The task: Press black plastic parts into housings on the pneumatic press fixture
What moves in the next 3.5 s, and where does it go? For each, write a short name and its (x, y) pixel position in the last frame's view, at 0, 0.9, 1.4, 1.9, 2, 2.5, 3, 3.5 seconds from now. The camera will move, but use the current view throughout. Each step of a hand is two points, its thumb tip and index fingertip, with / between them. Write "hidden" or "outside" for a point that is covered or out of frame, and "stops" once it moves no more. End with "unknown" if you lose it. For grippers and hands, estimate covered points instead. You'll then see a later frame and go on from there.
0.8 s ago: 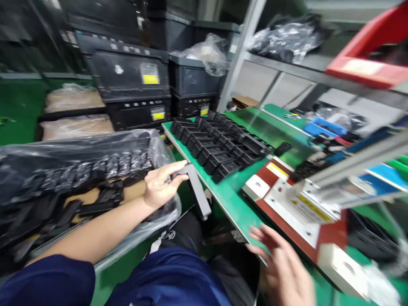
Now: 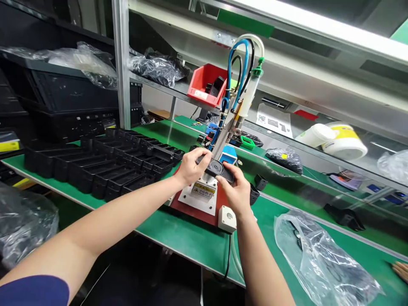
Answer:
right hand: (217, 176)/(223, 165) (220, 168)/(221, 162) unknown

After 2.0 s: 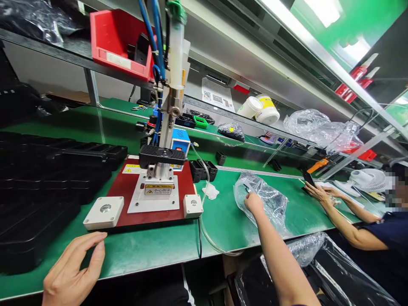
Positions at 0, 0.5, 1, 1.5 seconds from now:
left hand: (103, 245)/(114, 232) (96, 240)/(103, 236) (92, 240)/(101, 236) (100, 229)/(101, 214)
right hand: (244, 190)/(247, 193) (164, 160)/(157, 160) (151, 162)/(152, 145) (186, 211)/(185, 199)

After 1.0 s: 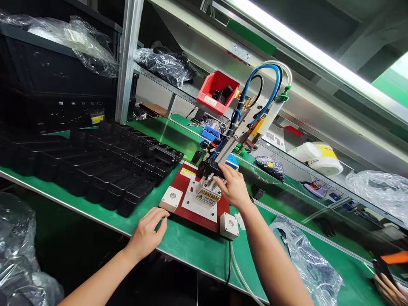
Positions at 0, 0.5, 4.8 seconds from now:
left hand: (165, 217)/(170, 218) (169, 212)/(175, 201) (213, 242)/(224, 238)
right hand: (215, 176)/(218, 164) (227, 228)/(228, 217) (215, 273)/(217, 248)

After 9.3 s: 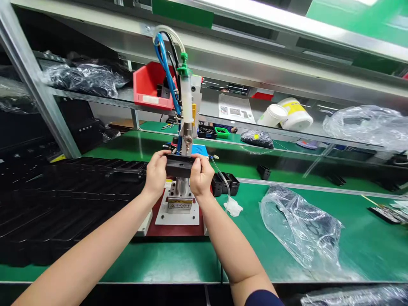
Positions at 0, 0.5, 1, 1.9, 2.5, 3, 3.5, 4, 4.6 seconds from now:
black ribbed plastic cover plate: (179, 171) (171, 225) (165, 232) (177, 256) (168, 262) (159, 254) (168, 250) (168, 250) (169, 246)
black rectangular plastic housing: (179, 164) (171, 215) (166, 226) (176, 247) (169, 253) (171, 248) (188, 228) (191, 224) (194, 219)
left hand: (165, 158)/(170, 154) (154, 193)/(165, 200) (150, 207)/(154, 211) (171, 261)/(166, 235) (170, 269)/(166, 237) (170, 261)/(163, 232) (170, 267)/(163, 230) (169, 267)/(163, 231) (167, 261)/(162, 229)
right hand: (198, 160)/(190, 157) (190, 219)/(179, 204) (164, 246)/(178, 206) (185, 258)/(189, 233) (170, 269)/(173, 241) (170, 264)/(174, 236) (188, 245)/(185, 229) unknown

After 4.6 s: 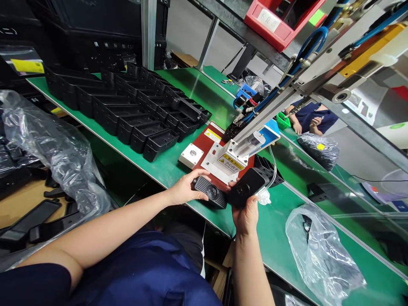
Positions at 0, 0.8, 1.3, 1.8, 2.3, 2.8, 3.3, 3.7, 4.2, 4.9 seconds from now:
black ribbed plastic cover plate: (211, 191) (211, 192) (211, 197) (210, 199) (211, 200) (207, 197) (207, 199) (202, 196) (206, 201) (206, 199)
black rectangular plastic housing: (246, 187) (232, 197) (221, 191) (226, 187) (216, 192) (210, 189) (208, 193) (203, 190) (207, 195) (207, 194)
left hand: (209, 200)/(208, 175) (209, 200)/(210, 175) (208, 200)/(212, 171) (209, 197)/(210, 175) (209, 198)/(211, 174) (209, 198)/(210, 178) (207, 196)/(205, 181) (192, 196)/(197, 171) (200, 203)/(210, 183) (198, 204)/(209, 184)
right hand: (254, 195)/(238, 182) (228, 203)/(227, 190) (226, 196)/(214, 186) (243, 201)/(226, 182) (221, 208)/(215, 190) (218, 210)/(211, 194) (208, 209)/(211, 188) (209, 206)/(206, 191) (203, 206)/(205, 191) (216, 199)/(210, 194)

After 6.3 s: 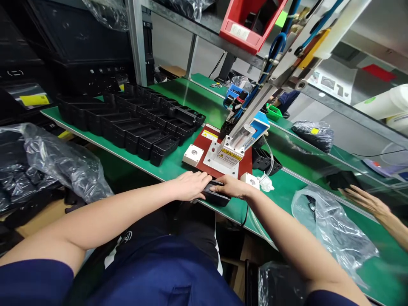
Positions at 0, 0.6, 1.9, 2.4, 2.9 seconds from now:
black ribbed plastic cover plate: (215, 196) (217, 188) hidden (219, 226) (219, 195)
black rectangular plastic housing: (216, 191) (218, 185) hidden (220, 220) (221, 188)
left hand: (205, 196)/(208, 182) (203, 198)/(193, 167) unknown
right hand: (208, 188)/(214, 192) (215, 184)/(216, 177) unknown

